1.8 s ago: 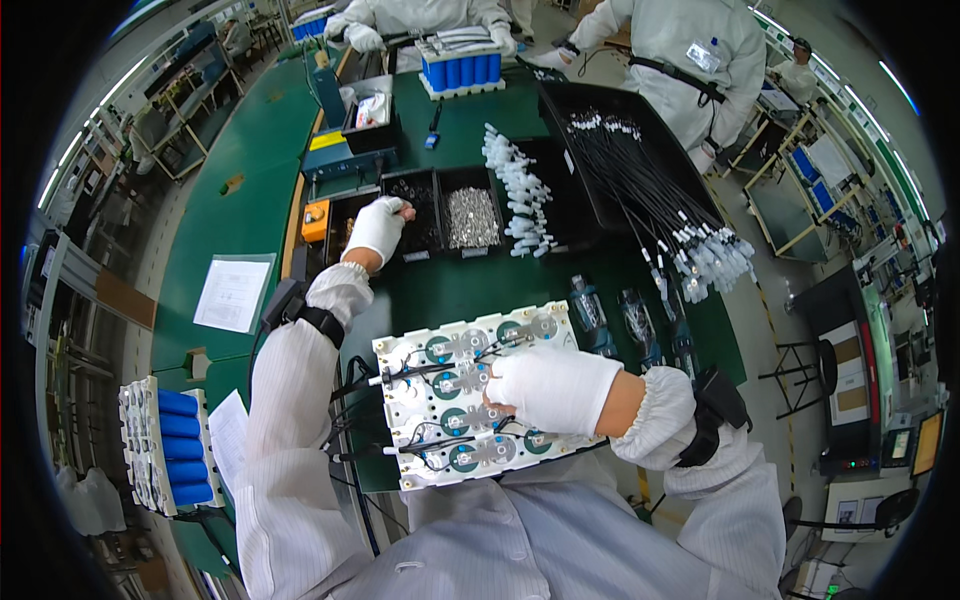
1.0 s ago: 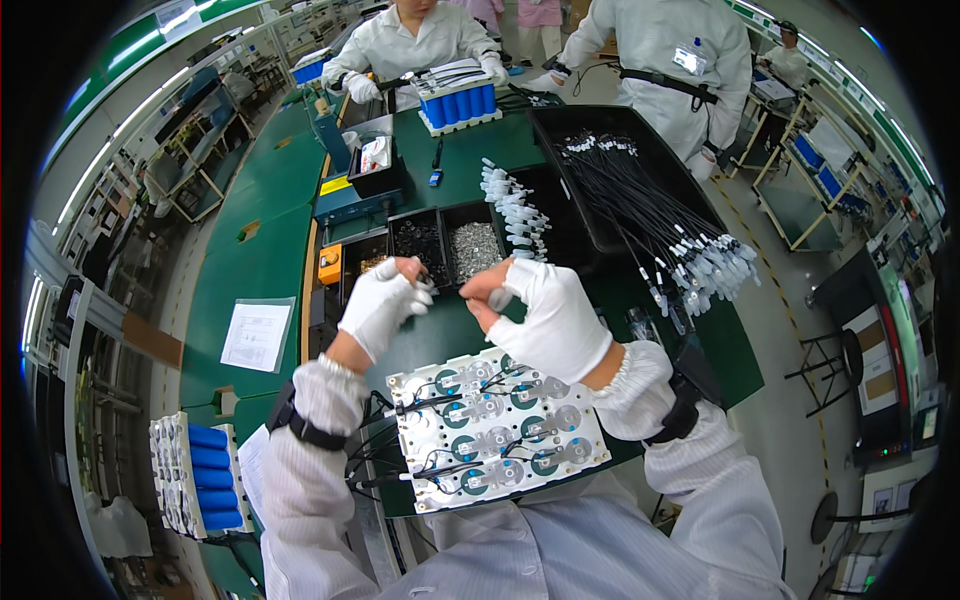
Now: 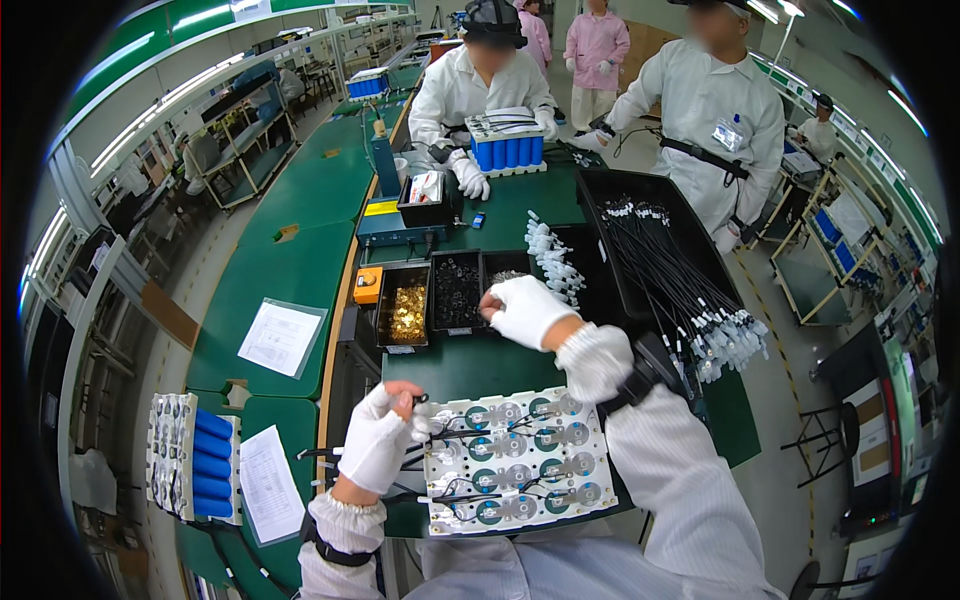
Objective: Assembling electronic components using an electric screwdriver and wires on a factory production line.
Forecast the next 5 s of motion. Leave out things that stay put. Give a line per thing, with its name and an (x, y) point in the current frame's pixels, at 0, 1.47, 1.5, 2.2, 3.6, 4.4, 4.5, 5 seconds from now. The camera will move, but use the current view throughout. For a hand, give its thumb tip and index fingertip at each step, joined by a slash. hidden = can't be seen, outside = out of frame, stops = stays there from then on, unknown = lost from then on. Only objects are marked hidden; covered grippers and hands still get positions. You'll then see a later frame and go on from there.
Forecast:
left hand: (406, 394)/(414, 390) (434, 471)/(438, 456) (437, 470)/(441, 453) (466, 493)/(462, 464) (426, 501)/(421, 489) (434, 501)/(426, 490) (429, 504)/(423, 491) (427, 508)/(421, 497)
right hand: (486, 314)/(486, 307) (462, 419)/(451, 412) (465, 443)/(450, 441) (480, 493)/(475, 484) (449, 503)/(450, 490) (457, 507)/(460, 496) (498, 502)/(496, 491) (672, 459)/(688, 448)

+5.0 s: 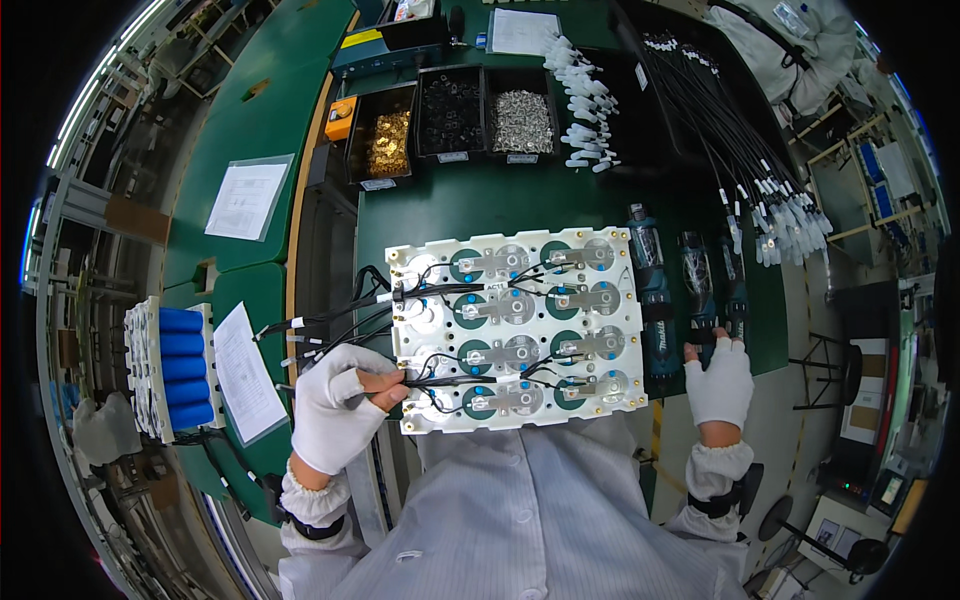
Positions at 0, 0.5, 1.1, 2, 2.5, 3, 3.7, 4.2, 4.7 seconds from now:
teal electric screwdriver with green bit: (699, 292) (706, 333) (778, 469) (507, 339) (533, 296) (495, 255) (401, 199) (447, 230) (417, 182)
left hand: (404, 393)/(396, 380) (401, 395)/(393, 381) (407, 387)/(399, 369) (398, 380)/(408, 371) (391, 372)/(410, 362) (404, 377)/(415, 361) (397, 379)/(411, 371) (396, 372)/(409, 364) (387, 380)/(406, 375)
right hand: (701, 348)/(719, 340) (700, 379)/(714, 359) (862, 537)/(924, 413) (323, 439)/(315, 336) (334, 406)/(314, 290) (316, 390)/(294, 273) (277, 367)/(251, 281) (310, 355)/(272, 253) (254, 358)/(245, 266)

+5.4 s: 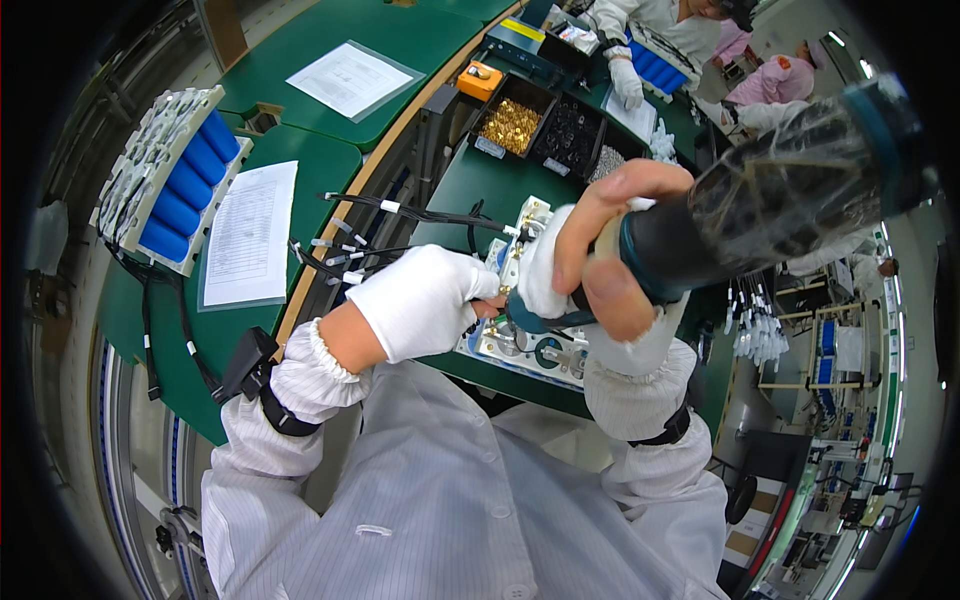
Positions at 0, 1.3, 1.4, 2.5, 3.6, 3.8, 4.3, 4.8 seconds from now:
blue battery pack with white frame and wires: (533, 307) (533, 307) (533, 307) (533, 307) (541, 321) (546, 317) (580, 346) (583, 270)
teal electric screwdriver with green bit: (720, 217) (730, 288) (731, 287) (829, 296) (672, 368) stops
left hand: (478, 314)/(490, 306) (501, 353)/(506, 310) (501, 355)/(506, 313) (435, 396)/(428, 376) (415, 335)/(427, 321) (437, 344)/(441, 322) (453, 387)/(456, 353) (507, 342)/(481, 296)
right hand: (542, 267)/(591, 195) (623, 322)/(649, 242) (621, 314)/(645, 237) (779, 322)/(802, 247) (568, 410)/(584, 385) (567, 395)/(579, 373) (630, 381)/(641, 364) (637, 278)/(643, 308)

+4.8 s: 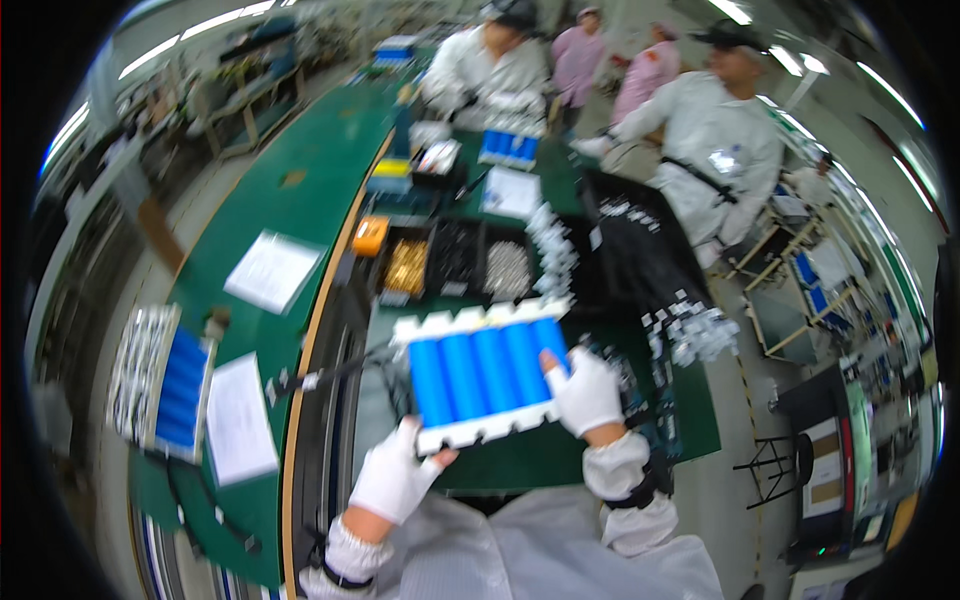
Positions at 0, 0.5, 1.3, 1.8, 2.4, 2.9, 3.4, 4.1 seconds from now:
blue battery pack with white frame and wires: (487, 375) (457, 374) outside outside hidden hidden hidden outside
printed sheet in plastic sleeve: (273, 271) (273, 271) (273, 271) (273, 271) (273, 271) (273, 271) (273, 271) (330, 243)
left hand: (450, 455)/(417, 427) (399, 431)/(391, 422) (725, 541)/(712, 539) outside (657, 539)/(663, 495) (308, 459)/(255, 431) (259, 424)/(245, 402) (311, 263)/(312, 257)
right hand: (543, 356)/(566, 375) (521, 405)/(538, 392) outside outside outside outside outside outside

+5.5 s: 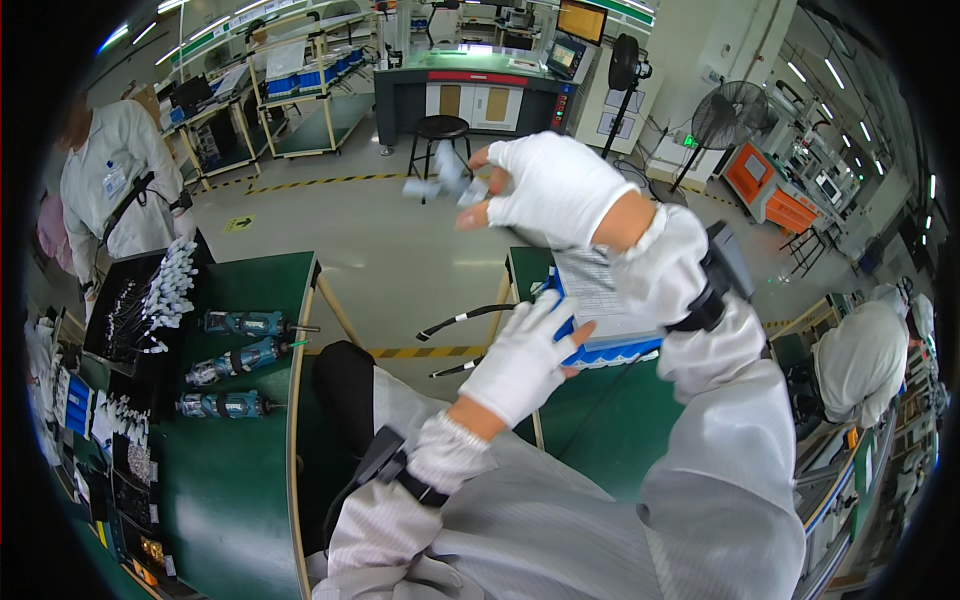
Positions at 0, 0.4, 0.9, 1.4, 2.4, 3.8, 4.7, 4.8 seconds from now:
printed sheet in plastic sleeve: outside outside outside outside (220, 552) (115, 308) stops
left hand: (573, 367)/(588, 329) (257, 494)/(252, 482) unknown
right hand: (463, 213)/(495, 177) (242, 475)/(255, 468) outside outside (234, 513)/(244, 514) (260, 514)/(262, 513) outside outside

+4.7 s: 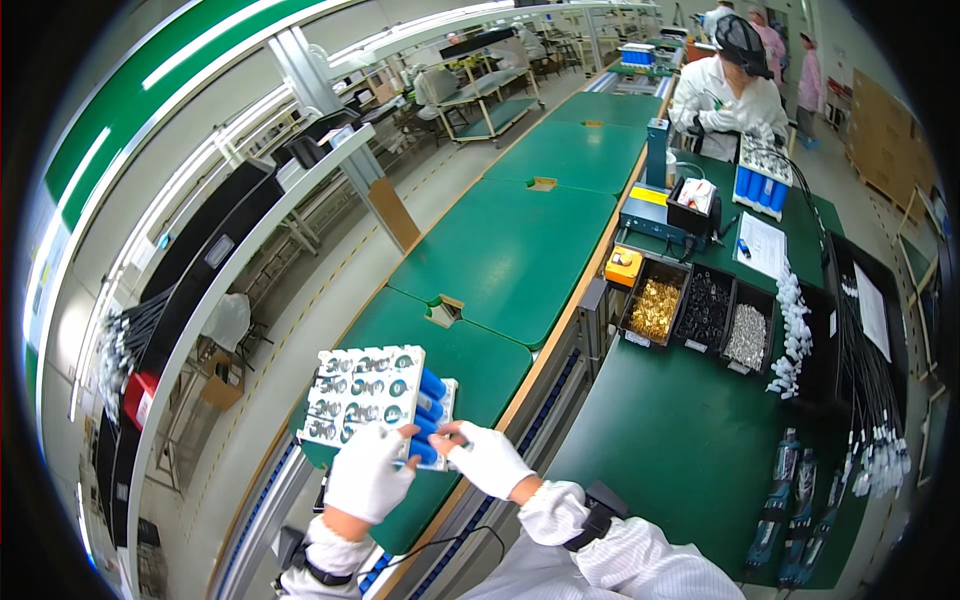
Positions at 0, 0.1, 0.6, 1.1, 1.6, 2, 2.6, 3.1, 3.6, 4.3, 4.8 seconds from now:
blue battery pack with white frame and wires: (378, 405) (396, 404) (381, 408) (589, 464) (707, 480) stops
teal electric screwdriver with socket bit: (774, 499) (774, 499) (774, 499) (774, 499) (774, 499) (781, 511) hidden (895, 448) (892, 441) (895, 476) (892, 516)
left hand: (406, 459)/(409, 433) (345, 410)/(334, 388) (319, 343)/(331, 355) (474, 364)/(497, 365) (602, 419)/(608, 413) (575, 489)/(582, 482) (581, 446)/(585, 430) (598, 420)/(589, 428) (602, 422)/(593, 429) (599, 432)/(605, 416) (600, 430)/(606, 418)
right hand: (434, 441)/(444, 437) (411, 431)/(428, 441) (393, 394)/(406, 388) (635, 460)/(622, 470) (787, 487)/(784, 501) (750, 556)/(753, 549) unknown

